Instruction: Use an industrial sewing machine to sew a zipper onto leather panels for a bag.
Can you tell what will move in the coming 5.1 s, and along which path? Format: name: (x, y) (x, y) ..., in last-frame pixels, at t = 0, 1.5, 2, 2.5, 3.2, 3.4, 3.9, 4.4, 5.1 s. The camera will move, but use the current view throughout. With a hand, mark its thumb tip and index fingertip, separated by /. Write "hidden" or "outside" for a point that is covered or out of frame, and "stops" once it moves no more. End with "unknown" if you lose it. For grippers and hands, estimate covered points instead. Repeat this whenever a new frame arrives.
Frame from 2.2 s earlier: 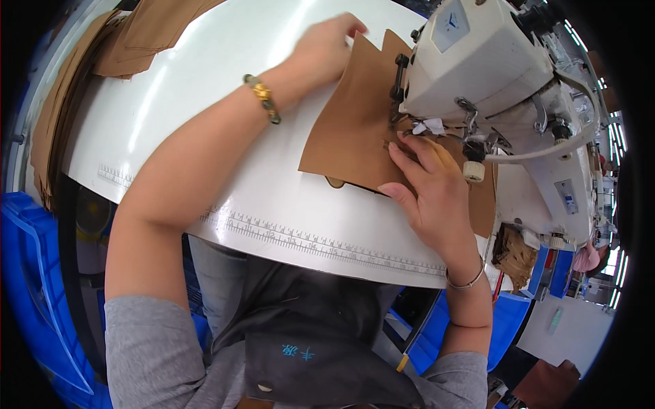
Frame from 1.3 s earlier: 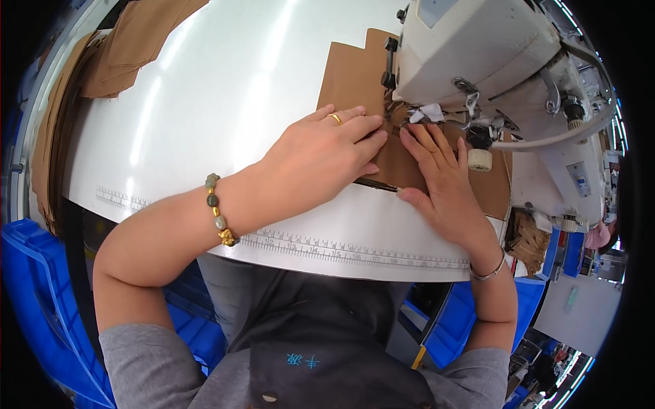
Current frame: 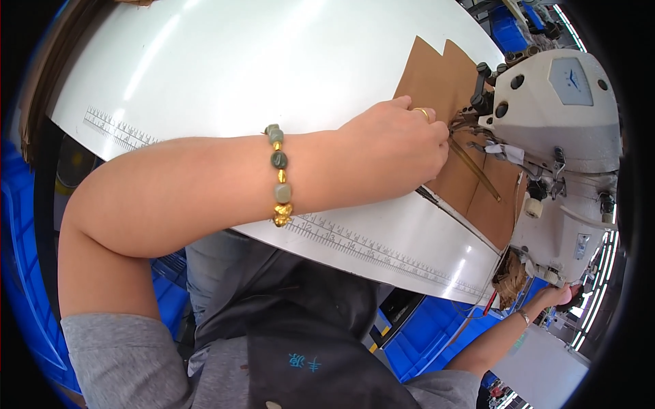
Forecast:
brown leather panel with gold zipper: (476, 158) (479, 173) (478, 173) (478, 174) (474, 171) (476, 171) (478, 168) (478, 166) (422, 222)
left hand: (420, 174)/(433, 142) (406, 163)/(432, 141) (406, 164)/(431, 139) (402, 162)/(432, 140) (408, 162)/(425, 140) (409, 159)/(424, 137) (414, 157)/(426, 134) (413, 154)/(419, 131) (404, 155)/(418, 136)
right hand: (568, 282)/(567, 278) (530, 260)/(536, 254) unknown

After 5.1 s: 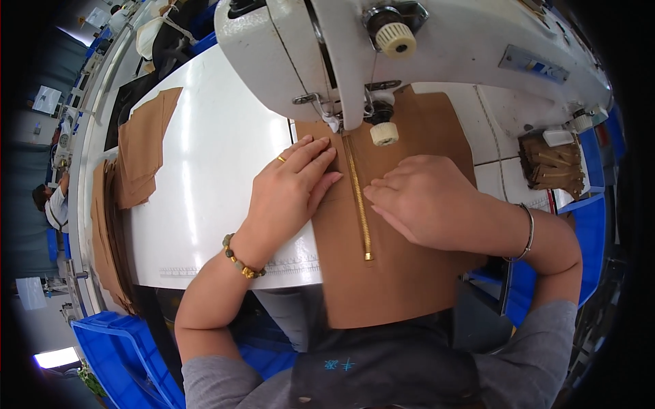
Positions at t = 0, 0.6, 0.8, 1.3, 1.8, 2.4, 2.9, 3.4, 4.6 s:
brown leather panel with gold zipper: (387, 204) (388, 205) (389, 207) (387, 203) (385, 196) (387, 192) (381, 199) (383, 197) (400, 187)
left hand: (332, 172)/(329, 152) (342, 191)/(335, 150) (346, 195)/(339, 149) (350, 202)/(339, 147) (353, 200)/(342, 148) (345, 187)/(340, 148) (339, 271)/(341, 258) (351, 274)/(355, 257) (369, 279)/(362, 275)
right hand: (389, 200)/(392, 194) (364, 195)/(359, 152) (364, 195)/(360, 153) (373, 196)/(380, 152) unknown

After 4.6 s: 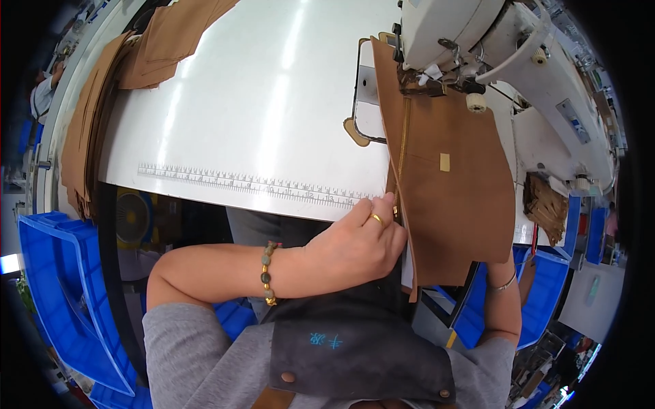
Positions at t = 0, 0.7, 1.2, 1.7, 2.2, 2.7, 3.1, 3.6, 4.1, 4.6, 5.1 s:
brown leather panel with gold zipper: (432, 164) (429, 164) (417, 162) (419, 162) (415, 162) (417, 163) (418, 162) (421, 139) (424, 125) (425, 125) (424, 115)
left hand: (379, 238)/(375, 231) (369, 246)/(381, 224) (323, 238)/(339, 225) (367, 223)/(384, 162) (367, 222)/(392, 146) (372, 208)/(393, 145) (379, 207)/(395, 141) (384, 171)/(396, 111) (386, 156)/(390, 106) (383, 166)/(394, 112) (387, 150)/(394, 97)
right hand: (469, 203)/(454, 187) (505, 172)/(506, 154) (379, 251)/(383, 214) (389, 249)/(392, 207) (389, 221)/(403, 162) (394, 222)/(406, 165) (397, 222)/(406, 165) (398, 188)/(406, 131) (399, 169)/(410, 119) (395, 176)/(408, 123) (393, 161)/(408, 112)

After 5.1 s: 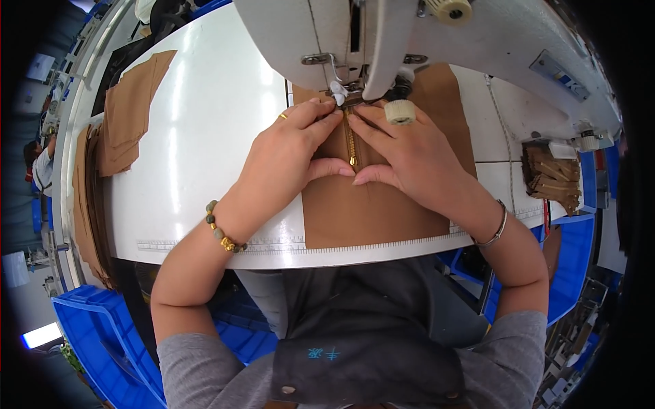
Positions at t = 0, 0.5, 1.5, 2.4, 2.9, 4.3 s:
brown leather panel with gold zipper: (377, 121) (377, 116) (377, 105) (373, 102) (375, 92) (372, 101)
left hand: (346, 173)/(338, 112) (342, 207)/(343, 155) (344, 164)/(336, 118) (329, 147)/(338, 126) (290, 126)/(295, 109) (343, 180)/(340, 134)
right hand: (355, 183)/(357, 124) (366, 199)/(362, 156) (361, 163)/(358, 118) (365, 176)/(364, 139) (383, 130)/(389, 125) (361, 164)/(355, 138)

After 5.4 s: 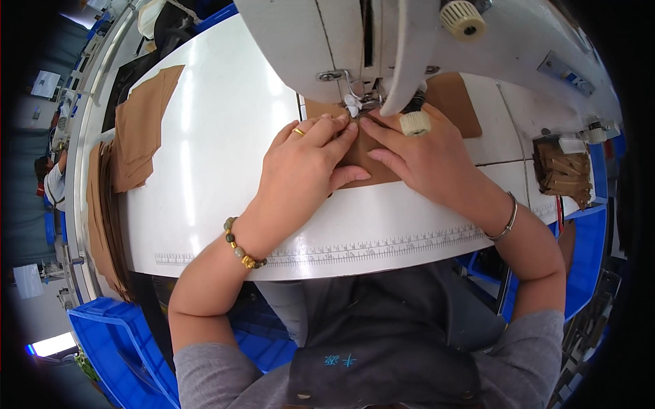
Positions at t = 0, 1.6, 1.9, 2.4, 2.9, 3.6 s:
brown leather panel with gold zipper: (383, 104) (429, 137) (420, 141) (422, 142) (422, 135) (424, 133)
left hand: (360, 177)/(352, 129) (351, 169)/(350, 129) (360, 196)/(352, 137) (360, 195)/(349, 134) (361, 188)/(347, 131) (359, 184)/(345, 126)
right hand: (374, 157)/(376, 134) (393, 212)/(384, 180) (390, 195)/(382, 168) (373, 183)/(370, 137) (371, 178)/(365, 129) (369, 175)/(366, 128)

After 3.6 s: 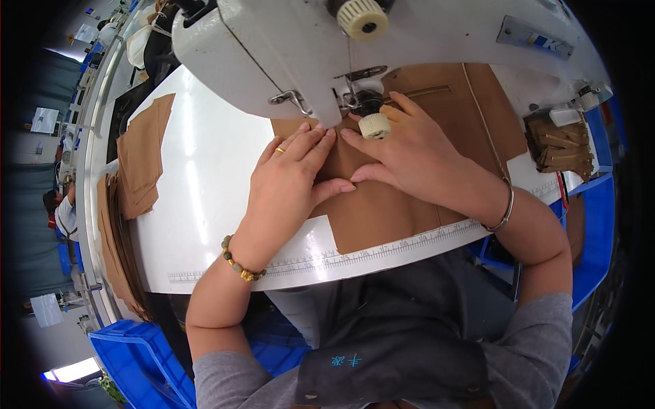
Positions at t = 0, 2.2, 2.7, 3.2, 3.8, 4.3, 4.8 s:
left hand: (349, 188)/(328, 134) (344, 185)/(327, 139) (336, 184)/(323, 137) (339, 180)/(327, 133) (350, 177)/(331, 133) (351, 180)/(333, 136) (337, 167)/(337, 133)

